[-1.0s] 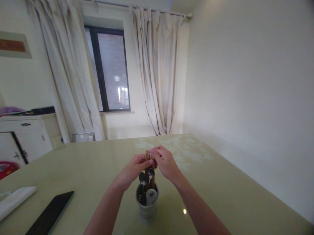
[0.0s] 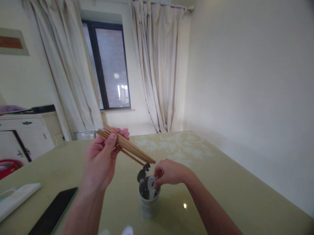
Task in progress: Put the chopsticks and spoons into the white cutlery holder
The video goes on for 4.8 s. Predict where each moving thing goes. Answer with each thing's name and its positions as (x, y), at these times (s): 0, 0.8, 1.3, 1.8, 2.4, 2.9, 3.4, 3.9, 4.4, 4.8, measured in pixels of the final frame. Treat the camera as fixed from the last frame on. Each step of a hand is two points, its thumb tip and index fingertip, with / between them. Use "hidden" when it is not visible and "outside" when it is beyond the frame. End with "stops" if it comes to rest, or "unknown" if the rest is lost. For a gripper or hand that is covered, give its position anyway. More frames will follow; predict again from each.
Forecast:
bundle of wooden chopsticks: (127, 146) (122, 196) (127, 194) stops
large metal spoon: (142, 180) (142, 180) (142, 180) (145, 175) (122, 161) (119, 185) (118, 188) (121, 189) (120, 188) (118, 187)
slender metal spoon: (147, 173) (147, 173) (147, 173) (149, 170) (150, 172) (149, 171) (152, 166) (154, 166) (148, 164) (144, 153)
left hand: (117, 132)/(120, 132) (137, 161)/(132, 164) (139, 163)/(135, 160) (148, 170)/(145, 170) (123, 142)/(121, 142) (131, 164)/(124, 167) (123, 170)/(122, 171) (122, 173)/(123, 172) (146, 147)/(148, 146) (149, 147)/(148, 150)
right hand: (154, 189)/(156, 184) (155, 186)/(159, 186) (156, 185)/(160, 185) (152, 165)/(147, 161) (153, 163)/(149, 166) (152, 160)/(149, 163) (158, 145)/(156, 149) (161, 141)/(160, 145) (159, 141)/(158, 145) (150, 149)/(149, 148)

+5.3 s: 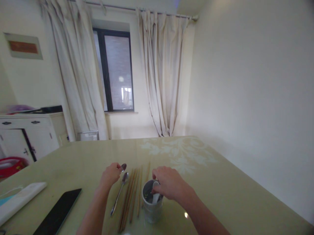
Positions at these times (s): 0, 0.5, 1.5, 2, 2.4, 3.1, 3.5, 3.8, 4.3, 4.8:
white cutlery holder: (153, 204) (153, 204) (153, 204) (154, 204) (158, 201) (158, 191) (158, 190) (159, 189) stops
bundle of wooden chopsticks: (130, 197) (130, 197) (130, 197) (130, 197) (130, 197) (135, 189) (134, 187) (133, 186) stops
slender metal spoon: (122, 170) (121, 178) hidden hidden hidden (113, 192) stops
white ceramic spoon: (156, 193) (156, 194) (141, 155) (120, 172) (120, 173) (116, 177) stops
left hand: (121, 168)/(121, 171) (122, 175)/(121, 175) (141, 154)/(140, 157) (117, 171)/(116, 173) (116, 172)/(117, 175) (146, 198)/(148, 187) (134, 199)/(135, 194) (126, 195)/(130, 191) (123, 199)/(130, 186) (120, 201)/(130, 185)
right hand: (153, 192)/(155, 182) (160, 184)/(154, 183) (154, 163)/(153, 154) (153, 218)/(150, 190) (159, 212)/(155, 187) (153, 196)/(164, 165) (153, 195)/(162, 167) (154, 194)/(163, 167) (153, 195)/(161, 167) (153, 193)/(160, 169)

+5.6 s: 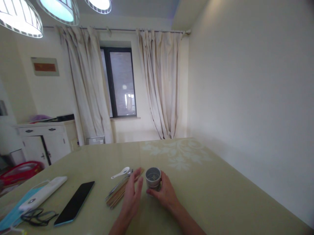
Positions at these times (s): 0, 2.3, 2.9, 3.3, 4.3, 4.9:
white cutlery holder: (154, 181) (137, 177) (137, 177) (137, 177) (160, 187) (162, 190)
left hand: (141, 178)/(140, 169) (162, 192)/(165, 193) (161, 192)/(165, 192) (159, 192)/(165, 191) (160, 199)/(150, 171) (126, 185)/(127, 185)
right hand: (148, 191)/(155, 171) (143, 194)/(143, 188) unknown

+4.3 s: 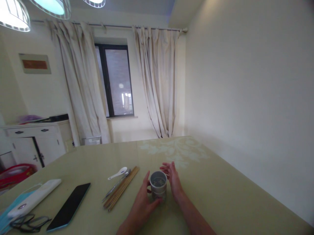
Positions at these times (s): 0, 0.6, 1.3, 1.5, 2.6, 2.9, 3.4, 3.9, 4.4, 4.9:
wooden chopstick: hidden hidden (139, 182) (142, 183) (161, 166) (157, 169) stops
wooden chopstick: hidden hidden hidden hidden (136, 181) (141, 179) (141, 173) (158, 166) (162, 164) (159, 169)
wooden chopstick: hidden hidden hidden hidden hidden hidden hidden (121, 198) (138, 176) (144, 171)
left hand: (159, 198)/(148, 171) (123, 186)/(124, 186) (131, 187)/(132, 189) (136, 187)/(138, 190) (130, 184)/(131, 184) (137, 183)/(139, 186) (140, 175)/(142, 177) (142, 176)/(146, 172) (133, 179)/(135, 181) (142, 177)/(145, 173)
right hand: (172, 162)/(162, 165) (179, 163)/(168, 166) (171, 164)/(163, 173) (168, 165)/(161, 175) (160, 154)/(157, 161) (155, 162)/(155, 167) (159, 163)/(156, 167) (163, 160)/(163, 163) (163, 157)/(163, 160) (160, 162)/(158, 170)

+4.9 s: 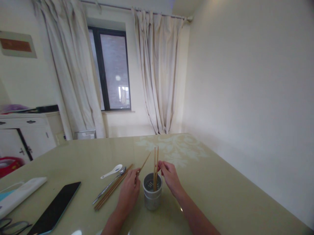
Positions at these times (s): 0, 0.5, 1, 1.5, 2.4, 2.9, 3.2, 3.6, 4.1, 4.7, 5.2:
wooden chopstick: (140, 170) (153, 167) (175, 156) (159, 168) hidden hidden hidden hidden hidden hidden hidden
wooden chopstick: hidden hidden (127, 171) (128, 175) (182, 154) (157, 169) hidden hidden hidden hidden hidden
wooden chopstick: hidden hidden hidden hidden (127, 173) (130, 177) (140, 174) (157, 163) (165, 164) (157, 168) hidden
wooden chopstick: hidden hidden hidden hidden hidden (112, 189) (112, 189) (112, 189) (126, 178) (147, 172) (187, 157)
left hand: (138, 176)/(141, 171) (147, 180)/(152, 174) (120, 178)/(122, 177) (123, 179)/(123, 181) (122, 176)/(123, 173) (125, 179)/(126, 180) (137, 176)/(140, 178) (137, 175)/(141, 172) (122, 179)/(123, 179) (143, 177)/(148, 176) (119, 176)/(121, 171)
right hand: (158, 161)/(156, 169) (155, 165)/(154, 168) (181, 149)/(180, 152) (162, 160)/(161, 168) (190, 148)/(188, 149) (164, 158)/(162, 159) (155, 166)/(154, 171) (166, 157)/(164, 160) (169, 156)/(166, 158) (154, 167)/(151, 170) (198, 151)/(195, 152)

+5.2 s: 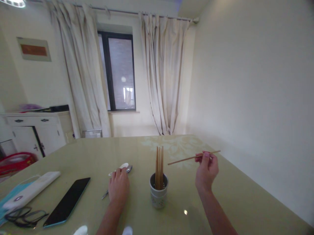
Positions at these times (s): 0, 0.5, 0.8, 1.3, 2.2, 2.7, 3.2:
large metal spoon: (128, 171) (126, 173) (128, 171) (143, 167) (175, 160) (171, 171) (164, 174)
slender metal spoon: (121, 184) (121, 184) (121, 184) (121, 184) (121, 184) (132, 175) (143, 166)
wooden chopstick: (194, 157) (167, 164) stops
left hand: (125, 174)/(127, 170) (119, 177)/(122, 175) (119, 178)/(124, 173) (147, 180)/(153, 178) (137, 171)/(140, 169) (125, 179)/(126, 180) (140, 172)/(141, 171)
right hand: (205, 152)/(201, 153) (168, 162)/(164, 169) (162, 169)/(163, 180) (158, 168)/(156, 175) (184, 156)/(181, 157) (175, 159)/(173, 161) (171, 161)/(168, 167)

